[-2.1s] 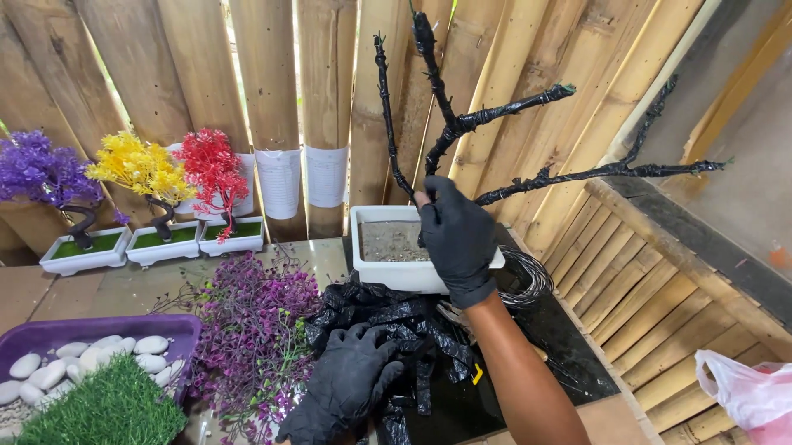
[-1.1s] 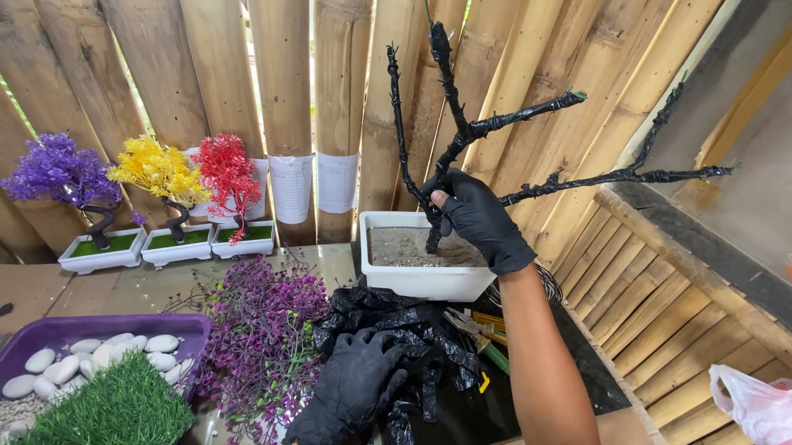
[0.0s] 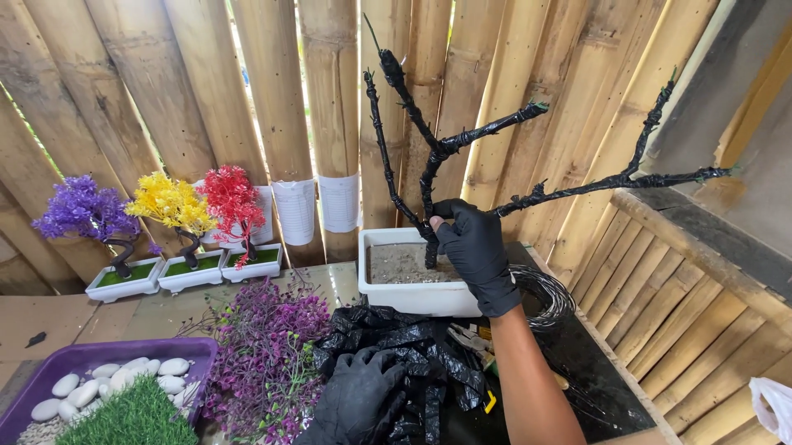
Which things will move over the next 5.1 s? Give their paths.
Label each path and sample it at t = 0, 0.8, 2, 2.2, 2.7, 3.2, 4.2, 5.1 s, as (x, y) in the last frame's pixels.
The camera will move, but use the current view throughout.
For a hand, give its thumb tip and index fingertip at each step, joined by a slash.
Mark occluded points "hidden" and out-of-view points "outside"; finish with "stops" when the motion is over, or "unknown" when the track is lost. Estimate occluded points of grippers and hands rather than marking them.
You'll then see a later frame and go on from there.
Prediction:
left hand: (407, 393)/(403, 371) (407, 393)/(405, 366) (394, 406)/(403, 365) (397, 401)/(403, 366) (400, 398)/(404, 361) (394, 399)/(402, 366) (465, 303)/(468, 271) (518, 191)/(520, 182)
right hand: (434, 217)/(435, 217) (429, 220)/(434, 215) (431, 217)/(438, 219) (427, 215)/(436, 216) (422, 211)/(429, 203) (424, 211)/(434, 206) (529, 203)/(536, 173) (548, 193)/(549, 181)

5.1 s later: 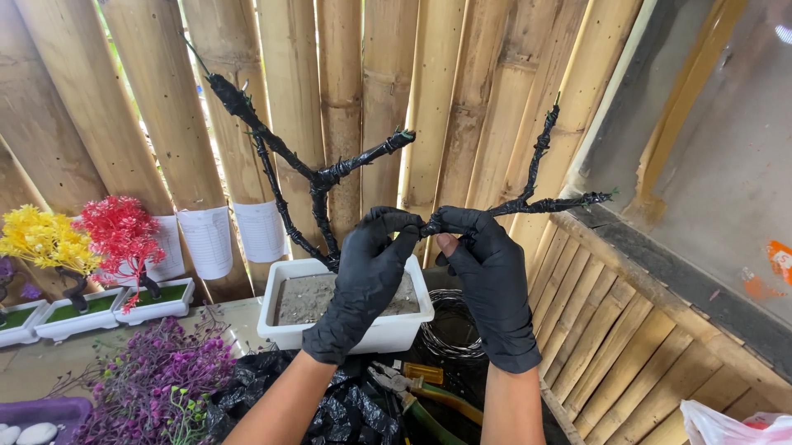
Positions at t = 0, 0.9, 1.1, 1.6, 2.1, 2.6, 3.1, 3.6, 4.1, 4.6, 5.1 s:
short thin piece of dark wire: hidden hidden hidden hidden hidden (488, 383) (484, 385) (481, 386) (477, 387) (450, 313) (424, 234)
left hand: (412, 226)/(416, 216) (435, 346)/(439, 338) (461, 437)/(456, 384) (441, 443)/(448, 399) (440, 424)/(437, 413) (470, 390)/(459, 380) (455, 374)/(450, 373) (457, 395)/(452, 387) (467, 383)/(456, 381) (436, 314)/(431, 304) (405, 227)/(408, 217)
right hand: (437, 230)/(440, 216) (501, 386)/(504, 381) (497, 411)/(506, 414) (498, 401)/(500, 404) (500, 392)/(493, 389) (508, 377)/(501, 372) (495, 397)/(490, 394) (484, 390)/(492, 393) (491, 391)/(494, 394) (462, 318)/(458, 321) (444, 245)/(442, 249)

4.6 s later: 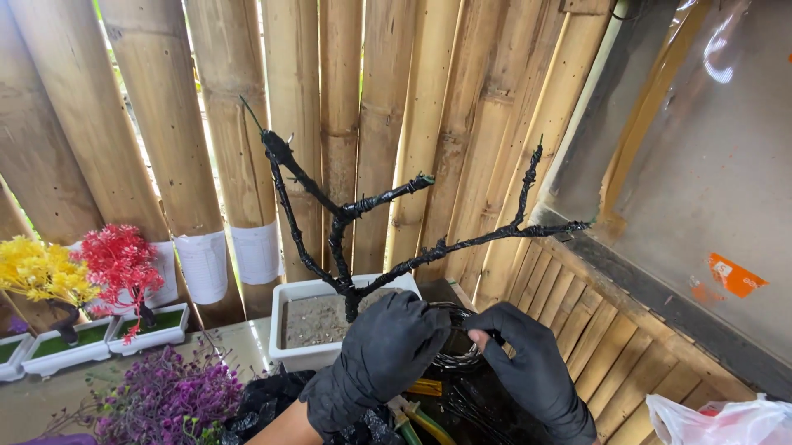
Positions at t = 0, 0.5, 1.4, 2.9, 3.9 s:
short thin piece of dark wire: (460, 328) (436, 257) (443, 268) (443, 264) (444, 259)
left hand: (449, 329)/(443, 320) (420, 252)/(420, 243) (432, 251)/(439, 247) (431, 241)/(439, 254) (431, 242)/(436, 255)
right hand: (472, 332)/(468, 334) (453, 267)/(451, 270) (438, 282)/(450, 276) (441, 272)/(458, 265) (451, 259)/(454, 249)

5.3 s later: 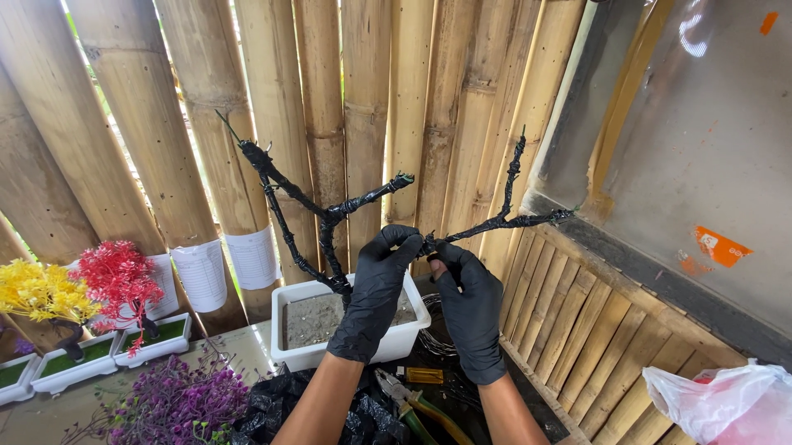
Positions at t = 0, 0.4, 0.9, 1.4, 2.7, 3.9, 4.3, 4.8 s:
right hand: (434, 260)/(438, 250) (422, 254)/(436, 238) (415, 251)/(435, 239) (418, 253)/(432, 234) (419, 251)/(425, 219) (418, 250)/(424, 216) (418, 248)/(421, 219) (423, 252)/(421, 226)

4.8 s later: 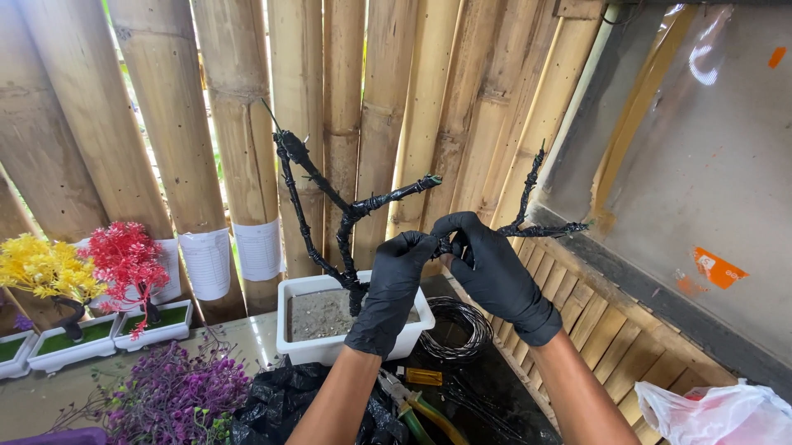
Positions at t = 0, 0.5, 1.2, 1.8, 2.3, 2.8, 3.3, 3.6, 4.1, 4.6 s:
right hand: (437, 253)/(437, 228) (431, 256)/(433, 223) (428, 257)/(434, 237) (433, 254)/(431, 241) (429, 257)/(425, 244) (439, 264)/(432, 243) (448, 259)/(461, 244) (436, 252)/(446, 264) (436, 252)/(438, 267) (447, 304)/(455, 310)

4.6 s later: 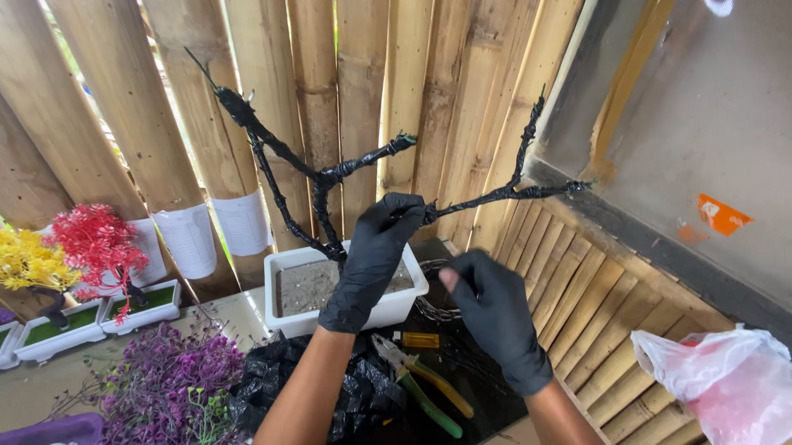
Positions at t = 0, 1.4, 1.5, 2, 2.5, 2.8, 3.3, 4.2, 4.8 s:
pliers with green and yellow handles: (408, 367) (474, 335) (465, 317) (490, 291) (501, 318) (511, 252) (497, 230) (482, 190) (476, 195)
right hand: (440, 273)/(449, 279) (492, 393)/(469, 365) (484, 386)/(466, 347) (479, 366)/(472, 346) (481, 326)/(482, 310) (512, 286)/(505, 266) (512, 274)/(520, 269) (530, 205)/(524, 200) (518, 216)/(514, 199)

